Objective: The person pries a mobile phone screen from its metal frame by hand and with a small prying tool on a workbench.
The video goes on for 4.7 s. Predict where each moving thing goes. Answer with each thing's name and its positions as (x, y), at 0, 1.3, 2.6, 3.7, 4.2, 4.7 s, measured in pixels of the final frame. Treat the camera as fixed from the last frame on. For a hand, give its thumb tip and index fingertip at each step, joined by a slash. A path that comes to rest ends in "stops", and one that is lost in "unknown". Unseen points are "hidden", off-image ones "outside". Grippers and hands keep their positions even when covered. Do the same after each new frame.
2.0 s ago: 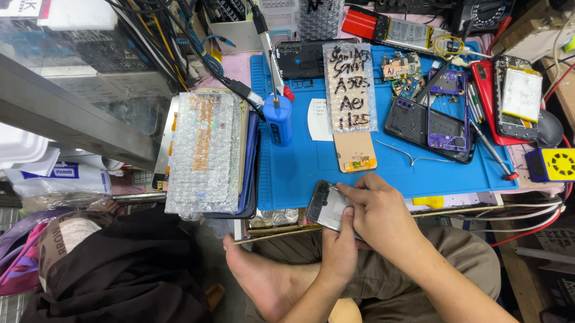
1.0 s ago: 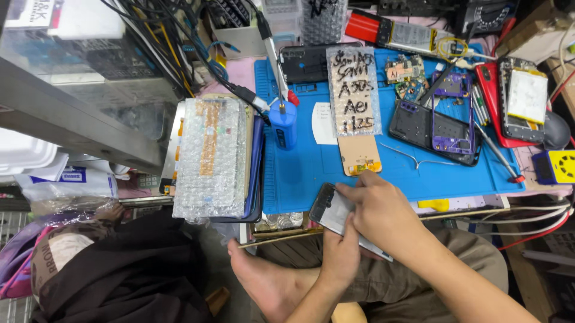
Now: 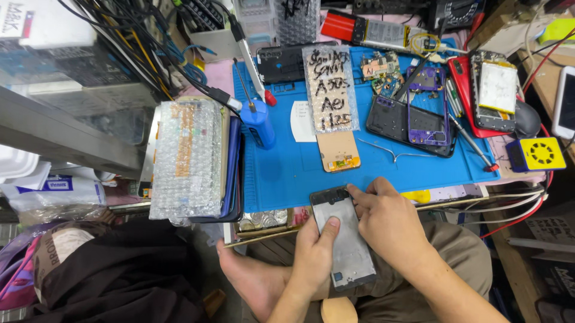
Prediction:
phone frame with grey metal plate: (342, 238) (329, 237) (328, 241) (311, 216) (303, 217) (303, 218)
left hand: (335, 219)/(343, 211) (326, 216)/(334, 211) (328, 221)/(335, 212) (333, 231)/(323, 209) (320, 215)/(309, 203) (319, 216)/(308, 205)
right hand: (359, 204)/(349, 189) (376, 206)/(347, 188) (346, 199)/(317, 189) (364, 200)/(356, 211) (377, 218)/(364, 190) (363, 216)/(353, 197)

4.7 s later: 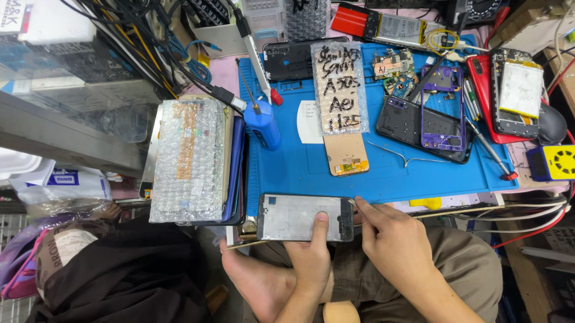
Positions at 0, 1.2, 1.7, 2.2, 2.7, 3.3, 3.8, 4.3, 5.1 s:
right hand: (367, 218)/(357, 199) (361, 208)/(350, 197) (356, 211)/(348, 197) (359, 209)/(348, 197) (360, 207)/(344, 194) (354, 215)/(341, 192) (369, 210)/(346, 195) (364, 206)/(343, 193) (358, 208)/(343, 193)

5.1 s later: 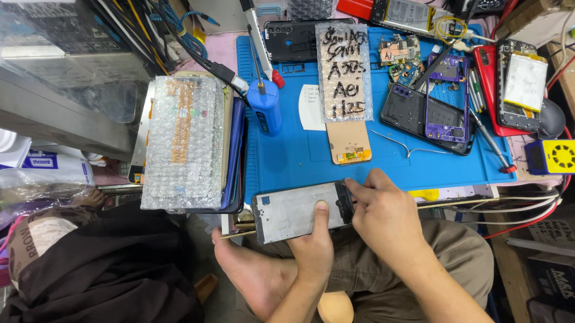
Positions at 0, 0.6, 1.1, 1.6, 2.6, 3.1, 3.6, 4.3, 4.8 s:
left hand: (321, 206)/(311, 194) (319, 205)/(307, 192) (323, 205)/(309, 190) (323, 204)/(312, 193) (323, 202)/(313, 191) (325, 204)/(316, 193) (324, 201)/(316, 189) (326, 204)/(320, 194) (328, 207)/(326, 196)
right hand: (361, 198)/(347, 182) (354, 211)/(337, 183) (366, 211)/(361, 188) (351, 209)/(352, 195) (355, 202)/(356, 196) (355, 196)/(358, 198) (358, 188)/(349, 181) (357, 201)/(356, 193) (355, 194)/(351, 184)

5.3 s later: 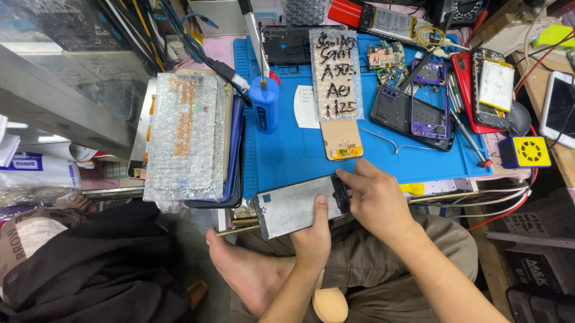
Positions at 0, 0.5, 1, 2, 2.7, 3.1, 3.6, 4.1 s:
phone frame with grey metal plate: (302, 206) (304, 205) (302, 205) (324, 235) (310, 229) (297, 209) (294, 206) (294, 206)
thin green-handled prying tool: hidden hidden hidden (375, 197) (363, 195) (356, 193) (363, 191) (357, 188)
left hand: (321, 200)/(315, 189) (322, 200)/(307, 186) (322, 200)/(316, 189) (348, 236)/(339, 219) (331, 223)/(319, 198) (314, 197)/(325, 194) stops
right hand: (353, 192)/(338, 171) (370, 178)/(355, 161) (352, 192)/(339, 173) (393, 189)/(396, 194) (366, 196)/(373, 199) (359, 207)/(350, 189) (348, 218)/(342, 194) (345, 216)/(341, 191)

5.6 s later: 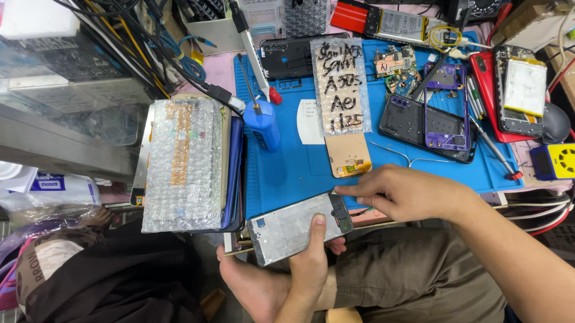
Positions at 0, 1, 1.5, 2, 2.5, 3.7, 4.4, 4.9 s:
phone frame with grey metal plate: (300, 227) (309, 249) (317, 280) (314, 279) (319, 295) (294, 222) (295, 224) (296, 219)
thin green-handled prying tool: (358, 214) (378, 220) (416, 194) (410, 219) (412, 235) (424, 222) (399, 226) (397, 231)
left hand: (317, 217)/(332, 223) (332, 245)/(342, 254) (348, 282)/(350, 269) (343, 274)/(336, 259) (352, 292)/(345, 273) (314, 212)/(307, 199) (316, 210)/(296, 191) (318, 205)/(296, 187)
right hand: (364, 203)/(334, 193) (363, 221)/(362, 216) (396, 209)/(393, 211) (413, 225)/(397, 227) (414, 238)/(406, 240) (371, 238)/(366, 219) (355, 240)/(353, 221) (356, 236)/(351, 224)

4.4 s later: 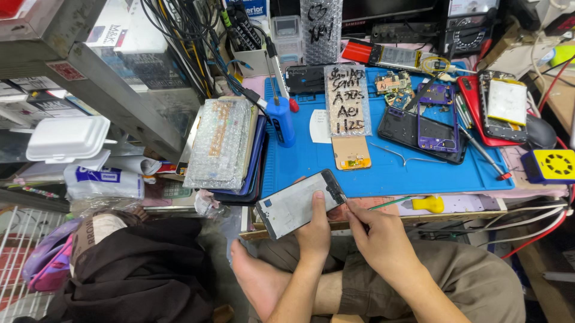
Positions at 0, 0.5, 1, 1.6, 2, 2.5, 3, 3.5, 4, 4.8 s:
phone frame with grey metal plate: (300, 204) (302, 203) (303, 203) (300, 205) (304, 205) (304, 206) (304, 209) (305, 206) (306, 203) (305, 236)
thin green-handled prying tool: (385, 205) (379, 202) (383, 198) (379, 196) (376, 194) (371, 193) hidden hidden hidden (391, 201)
left hand: (318, 191)/(302, 178) (320, 190)/(303, 178) (322, 189)/(307, 175) (322, 195)/(310, 182) (322, 192)/(309, 179) (322, 193)/(308, 180) (323, 197)/(310, 184) (325, 196)/(318, 183) (323, 193)/(311, 178) (334, 223)/(318, 200)
right hand: (348, 215)/(348, 202) (346, 206)/(343, 198) (347, 200)/(343, 188) (346, 204)/(345, 192) (345, 198)/(340, 182) (346, 203)/(342, 185) (341, 194)/(338, 175) (340, 187)/(336, 171) (346, 180)/(339, 170) (363, 218)/(371, 227)

